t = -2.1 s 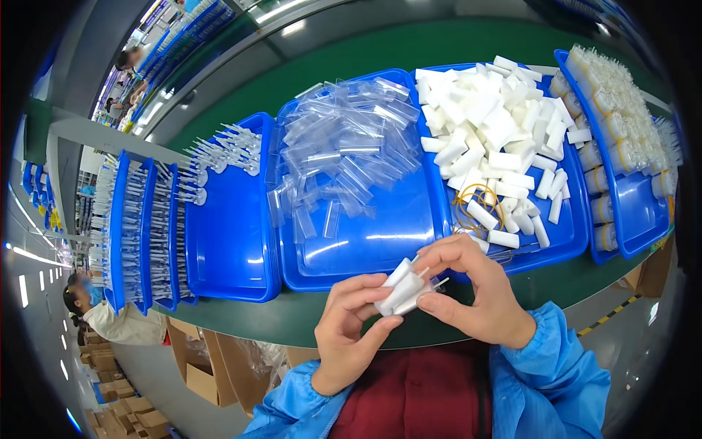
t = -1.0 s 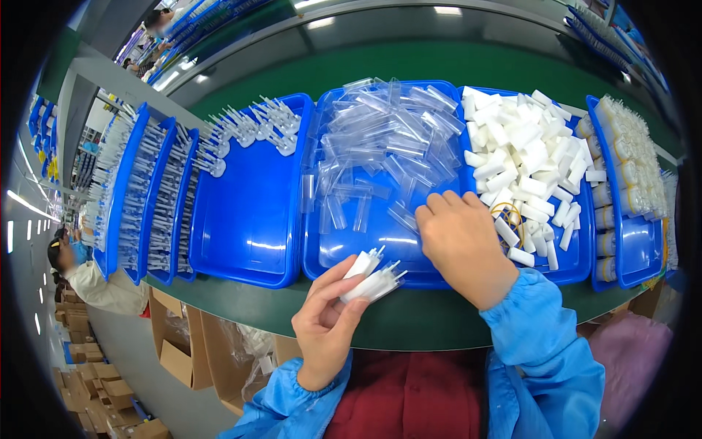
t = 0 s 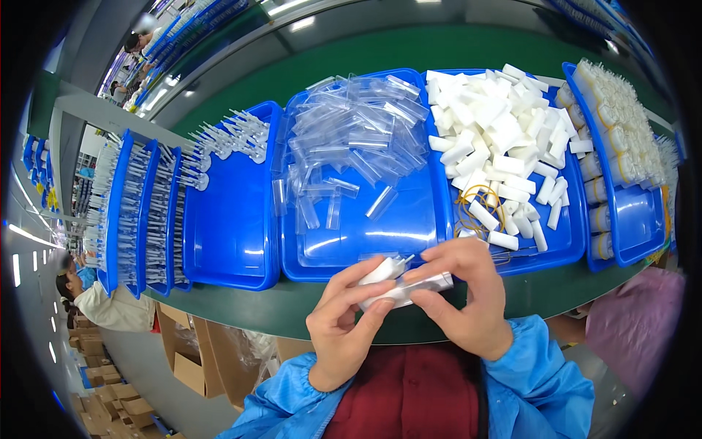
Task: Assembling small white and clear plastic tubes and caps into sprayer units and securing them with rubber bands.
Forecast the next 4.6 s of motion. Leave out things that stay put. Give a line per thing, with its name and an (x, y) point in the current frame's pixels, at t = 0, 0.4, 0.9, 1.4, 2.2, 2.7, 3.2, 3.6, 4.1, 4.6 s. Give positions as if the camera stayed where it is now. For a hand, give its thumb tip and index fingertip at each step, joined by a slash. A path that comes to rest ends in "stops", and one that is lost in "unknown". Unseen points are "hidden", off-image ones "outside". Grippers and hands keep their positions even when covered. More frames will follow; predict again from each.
white tube sprayer assembly: (386, 283) (398, 279) (401, 290) (364, 272) (384, 278) (394, 280) (390, 272) (403, 262) (408, 301) (410, 309)
clear plastic sleeve: (381, 202) (381, 202) (381, 202) (394, 220) (420, 255) (429, 273) (410, 269) hidden hidden hidden
left hand: (389, 303)/(388, 279) (387, 303)/(385, 270) (388, 319)/(368, 281) (363, 299)/(345, 265) (386, 304)/(372, 276) (390, 302)/(387, 281) (383, 292)/(382, 266) (416, 321)/(393, 249) (395, 295)/(415, 273) (436, 326)/(433, 303)
right hand: (414, 293)/(434, 263) (425, 278)/(438, 248) (415, 302)/(421, 274) (389, 222)/(377, 201) (425, 275)/(428, 234) (429, 283)/(435, 250) (414, 273)/(416, 244) (396, 288)/(420, 210) (402, 329)/(405, 265) (467, 279)/(468, 233)

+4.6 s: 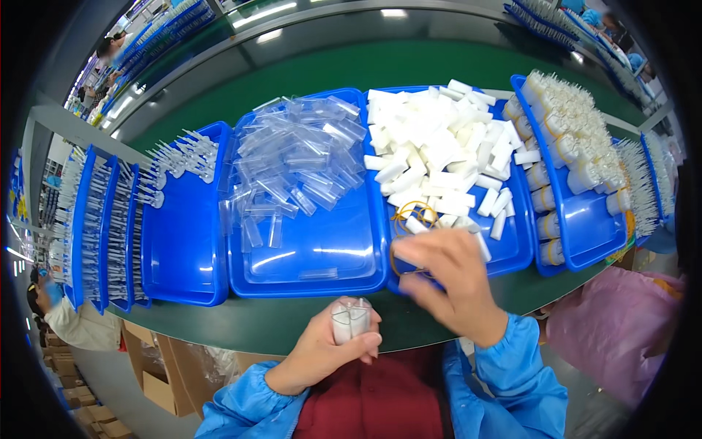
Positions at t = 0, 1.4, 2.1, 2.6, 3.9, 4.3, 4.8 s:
white tube sprayer assembly: (351, 322) (396, 276) (337, 318) (356, 316) (391, 298) (377, 300) (391, 303)
yellow rubber band: (397, 261) (409, 243) (406, 238) hidden hidden (376, 297) (378, 305)
left hand: (377, 337)/(375, 316) (429, 318)/(425, 300) (388, 329)/(377, 276) (376, 315)/(357, 240) (383, 312)/(363, 231) (362, 316)/(357, 260) (373, 340)/(374, 286)
right hand: (404, 292)/(401, 248) (405, 307)/(429, 220) (463, 223)/(436, 177) (371, 347)/(386, 272) (380, 309)/(395, 279) (381, 335)/(394, 283) (387, 351)/(390, 296)

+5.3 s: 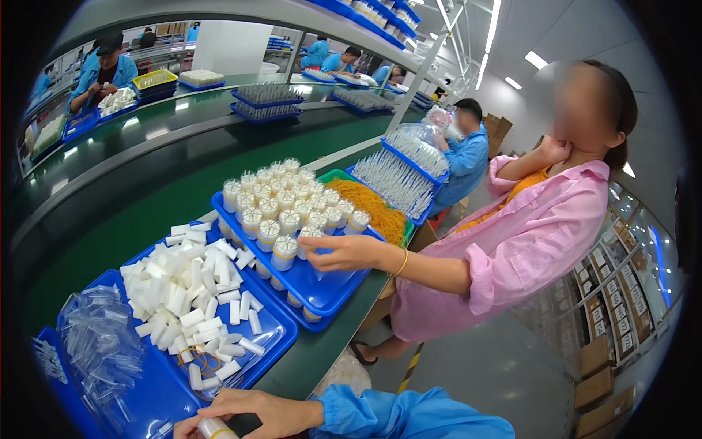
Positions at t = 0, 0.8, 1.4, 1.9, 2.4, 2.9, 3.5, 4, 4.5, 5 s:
white tube sprayer assembly: (217, 429) (218, 432) (195, 408) (246, 411) (163, 403) (223, 436) (317, 258) (302, 262) stops
yellow rubber band: (218, 432) (227, 430) (189, 402) (243, 406) (170, 387) (217, 432) (260, 337) (296, 267) (296, 267) hidden
left hand: outside/(196, 418) outside/(198, 413) outside/(174, 400) outside/(212, 393) outside/(149, 405) outside/(199, 423) (234, 435)/(208, 406) (235, 435)/(214, 411) (180, 436)/(103, 407) (110, 435)/(97, 422)
right hand: outside/(202, 415) (241, 434)/(205, 395) (222, 433)/(180, 382) (264, 426)/(234, 386) (192, 403)/(161, 350) outside/(201, 404) (313, 274)/(328, 245) (302, 275)/(316, 241) (272, 323)/(264, 303) (252, 330)/(245, 322)

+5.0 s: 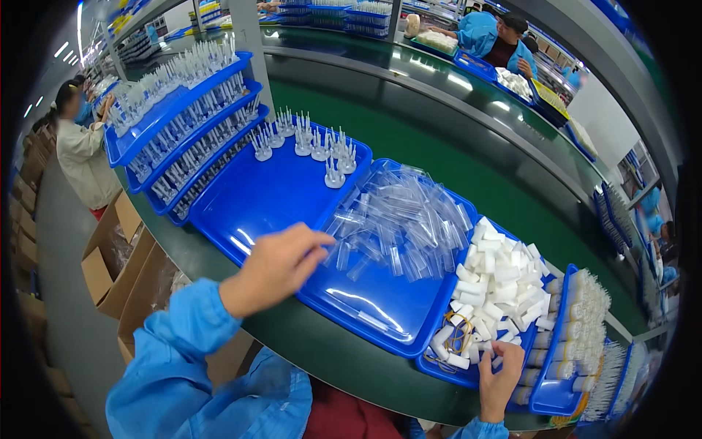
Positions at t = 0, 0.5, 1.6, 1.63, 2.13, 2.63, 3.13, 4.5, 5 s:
pronged plastic base: (335, 176) (338, 164) (319, 195) (327, 203) (431, 372) (436, 374) (437, 367) (440, 376) (440, 384)
white plastic tube: hidden (470, 347) (455, 363) (456, 364) (437, 358) (423, 368) (427, 361) hidden hidden
white plastic tube: hidden hidden hidden hidden hidden hidden (495, 354) (438, 369) (425, 379)
left hand: (322, 254)/(332, 240) (324, 181)/(334, 173) (314, 211)/(315, 197) (317, 215)/(318, 200) (391, 382)/(414, 379) (391, 377)/(413, 372) (393, 378)/(419, 376) (392, 391)/(418, 387) (393, 386)/(413, 378)
right hand: (491, 355)/(498, 347) (470, 351)/(480, 329) (461, 360)/(467, 345) (461, 360)/(467, 346) (444, 358)/(450, 339) (442, 372)/(451, 355) (484, 359)/(502, 344) (443, 373)/(448, 357) (444, 377)/(455, 360)

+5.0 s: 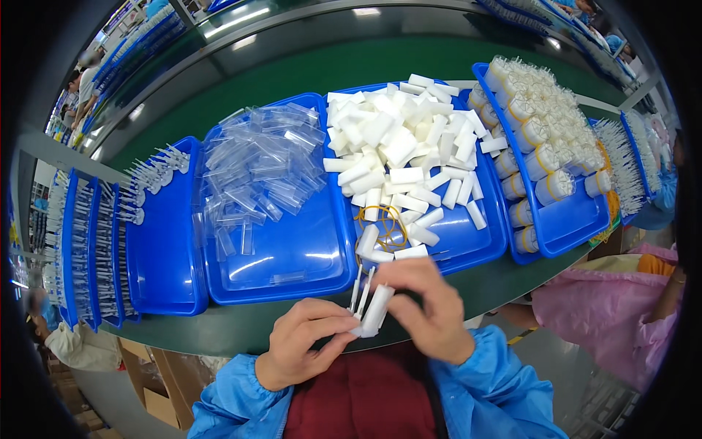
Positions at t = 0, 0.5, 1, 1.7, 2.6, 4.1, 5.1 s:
pronged plastic base: (365, 322) (364, 303) (375, 313) (373, 317) (378, 307) (362, 284) (354, 267)
white plastic tube: hidden (435, 233) (392, 275) (383, 305) hidden hidden hidden
left hand: (353, 332)/(351, 320) (349, 331)/(367, 313) (355, 339)/(379, 325) (364, 327)/(363, 307) (359, 336)/(384, 325) (344, 314)/(352, 308) (348, 301)/(360, 281)
right hand: (394, 294)/(388, 271) (436, 239)/(433, 212) (402, 264)/(397, 250) (392, 297)/(385, 282) (422, 247)/(421, 220) (457, 236)/(458, 214) (373, 293)/(360, 251)

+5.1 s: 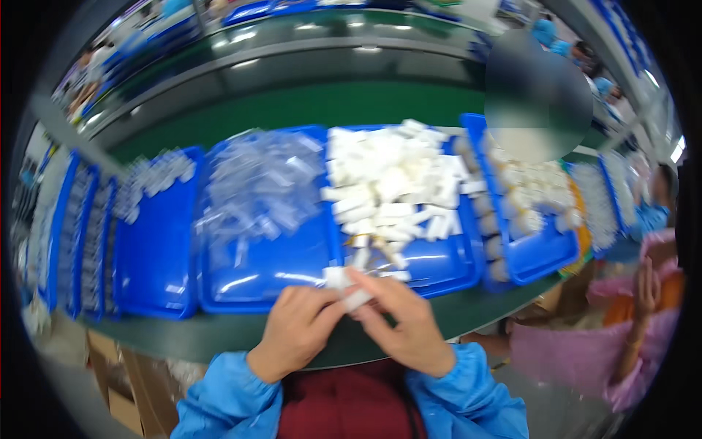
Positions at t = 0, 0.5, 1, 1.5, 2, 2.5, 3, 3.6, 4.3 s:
pronged plastic base: (341, 288) (361, 308) (360, 312) (317, 316) (259, 291) (263, 299) (235, 327) (300, 313) (241, 299)
white plastic tube: (356, 299) (373, 290) (370, 310) hidden hidden hidden hidden hidden hidden
pile of clear plastic sleeves: (263, 187) (263, 187) (263, 187) (263, 187) (248, 197) (263, 224) (258, 222) (242, 222) (242, 222)
left hand: (334, 319)/(347, 299) (346, 337)/(367, 323) (350, 335)/(343, 300) (312, 328)/(309, 297) (255, 302)/(249, 276) (255, 314)/(247, 293) (231, 338)/(220, 318) (308, 330)/(304, 310) (243, 312)/(232, 296)
right hand: (359, 310)/(351, 271) (384, 288)/(382, 265) (374, 316)/(372, 293) (334, 333)/(324, 315) (228, 144)/(237, 113) (236, 205)/(233, 175) (239, 270)/(213, 258) (321, 321)/(318, 307) (297, 294)/(287, 288)

